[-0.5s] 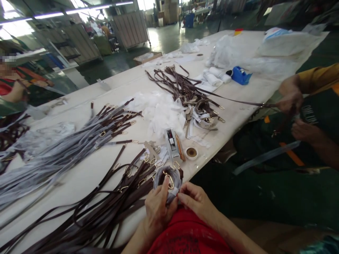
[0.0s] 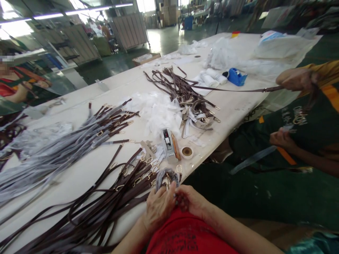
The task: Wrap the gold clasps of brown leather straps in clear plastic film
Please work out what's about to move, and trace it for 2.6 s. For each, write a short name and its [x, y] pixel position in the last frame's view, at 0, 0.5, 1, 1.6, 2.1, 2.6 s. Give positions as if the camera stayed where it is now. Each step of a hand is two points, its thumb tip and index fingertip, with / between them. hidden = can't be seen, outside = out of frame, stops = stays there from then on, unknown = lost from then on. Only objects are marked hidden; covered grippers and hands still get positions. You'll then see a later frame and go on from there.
coiled strap in plastic film with gold clasps: [167, 182] [166, 180] [161, 181] [153, 181] stops
left hand: [174, 196]/[174, 183] [171, 189]/[168, 175] [165, 195]/[167, 183] [154, 185]/[151, 178] [155, 186]/[152, 179] [157, 186]/[153, 179]
right hand: [175, 192]/[178, 194] [170, 183]/[176, 189] [166, 186]/[168, 193] [160, 181]/[160, 191] [156, 189]/[161, 194] [160, 190]/[166, 192]

